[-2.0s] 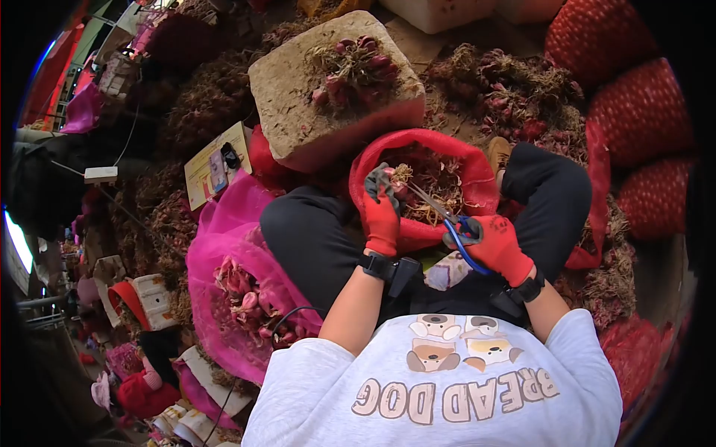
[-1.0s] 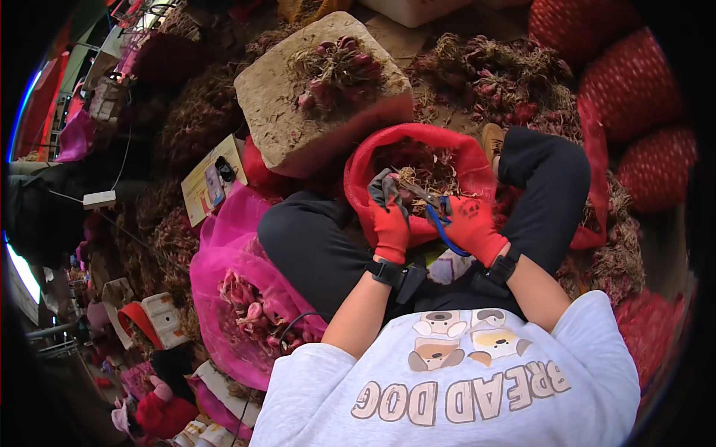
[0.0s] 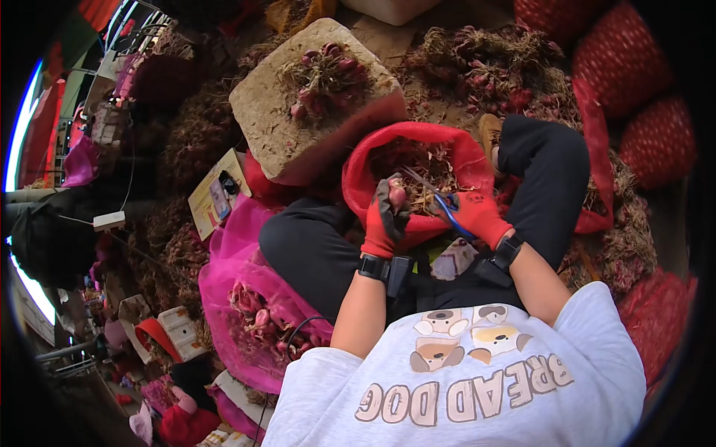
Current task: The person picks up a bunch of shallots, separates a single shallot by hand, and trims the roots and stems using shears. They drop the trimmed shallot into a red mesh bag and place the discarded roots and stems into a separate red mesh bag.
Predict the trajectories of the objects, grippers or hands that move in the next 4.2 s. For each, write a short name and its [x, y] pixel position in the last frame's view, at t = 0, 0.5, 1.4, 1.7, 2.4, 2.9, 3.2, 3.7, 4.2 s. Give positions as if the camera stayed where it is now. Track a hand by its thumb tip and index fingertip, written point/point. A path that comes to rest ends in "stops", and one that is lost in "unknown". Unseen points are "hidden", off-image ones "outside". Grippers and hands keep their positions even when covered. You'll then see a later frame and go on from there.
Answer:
blue-handled shears: [439, 197] [407, 185] [459, 177] [465, 201] [463, 204] [463, 205] [459, 206] [461, 198] [463, 185]
small cluster of shallots: [397, 194] [406, 204] [398, 185] [405, 190] [406, 193] [411, 195] [415, 193] [403, 184] [410, 188]
left hand: [381, 186]/[401, 184] [403, 194]/[415, 189] [378, 173]/[395, 176] [389, 175]/[405, 181] [389, 179]/[406, 185] [393, 179]/[409, 189] [396, 181]/[412, 189] [392, 178]/[406, 172] [400, 184]/[407, 182]
right hand: [439, 210]/[451, 204] [417, 199]/[415, 179] [463, 197]/[474, 184] [466, 218]/[482, 213] [465, 223]/[480, 207] [473, 221]/[484, 207] [462, 221]/[470, 222] [462, 216]/[481, 205] [466, 203]/[482, 190]

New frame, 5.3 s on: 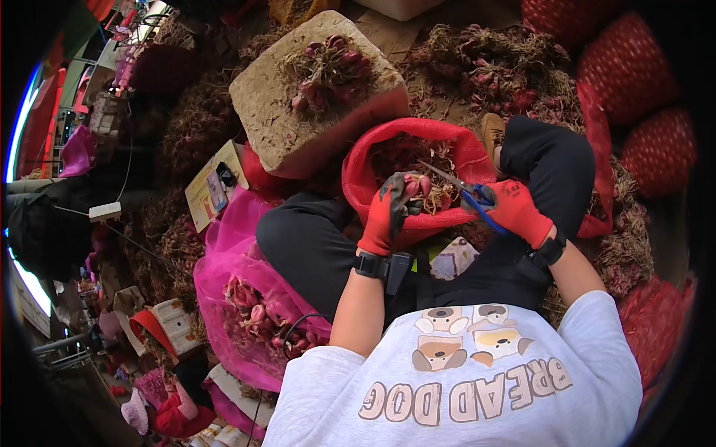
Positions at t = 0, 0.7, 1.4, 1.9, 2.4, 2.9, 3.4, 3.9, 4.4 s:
blue-handled shears: [464, 188] [439, 168] [434, 166] [447, 146] [437, 149] [435, 149] [445, 150] [456, 138] [443, 145]
small cluster of shallots: [416, 186] [427, 199] [422, 200] [427, 188] [424, 178] [421, 181] [422, 174] [430, 166] [422, 172]
left hand: [412, 188]/[416, 178] [423, 201]/[428, 190] [403, 183]/[402, 178] [411, 195]/[408, 172] [420, 185]/[417, 187] [414, 188]/[415, 194] [425, 192]/[417, 186] [437, 207]/[438, 193] [427, 194]/[426, 179]
right hand: [467, 211]/[475, 200] [433, 178]/[430, 177] [430, 188]/[423, 177] [446, 169]/[436, 170] [443, 168]/[431, 168] [443, 171]/[428, 172] [439, 174]/[432, 169] [444, 154]/[430, 153] [440, 164]/[430, 164]

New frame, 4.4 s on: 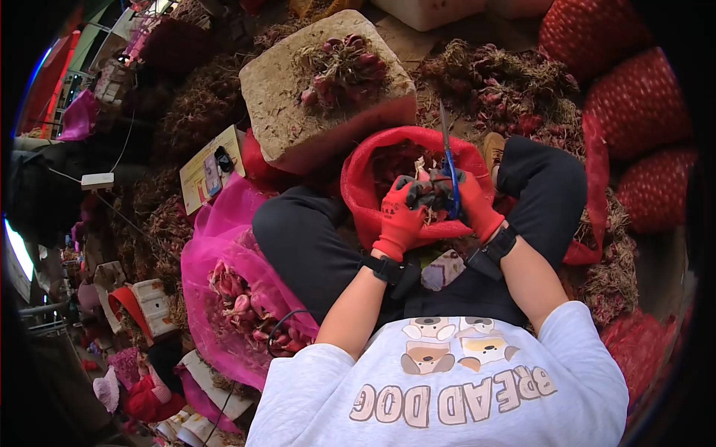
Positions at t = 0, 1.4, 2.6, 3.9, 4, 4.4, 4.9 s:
blue-handled shears: [449, 156] [431, 195] [441, 194] [445, 191] [442, 193] [437, 193] [453, 191]
small cluster of shallots: [425, 181] [378, 171] [380, 173] [382, 170] [380, 168] [382, 169] [387, 168]
left hand: [427, 203]/[428, 188] [371, 172]/[374, 167] [375, 176]/[379, 171] [383, 173]/[384, 167] [382, 173]/[384, 167] [385, 177]/[384, 169] [390, 180]/[383, 165]
right hand: [443, 176]/[434, 174] [438, 212]/[451, 202] [443, 212]/[459, 196] [445, 210]/[457, 198] [442, 212]/[456, 200] [441, 212]/[460, 201] [451, 199]/[447, 199]

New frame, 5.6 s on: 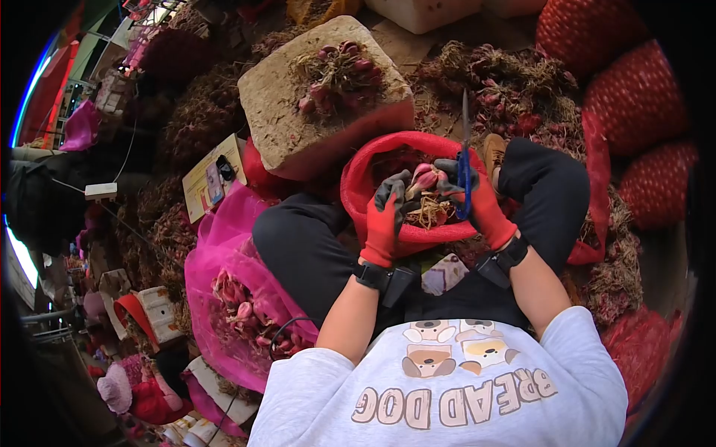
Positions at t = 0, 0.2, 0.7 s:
blue-handled shears: [465, 154] [459, 156] [448, 174]
left hand: [400, 188]/[404, 174] [416, 198]/[416, 182] [416, 212]/[423, 200]

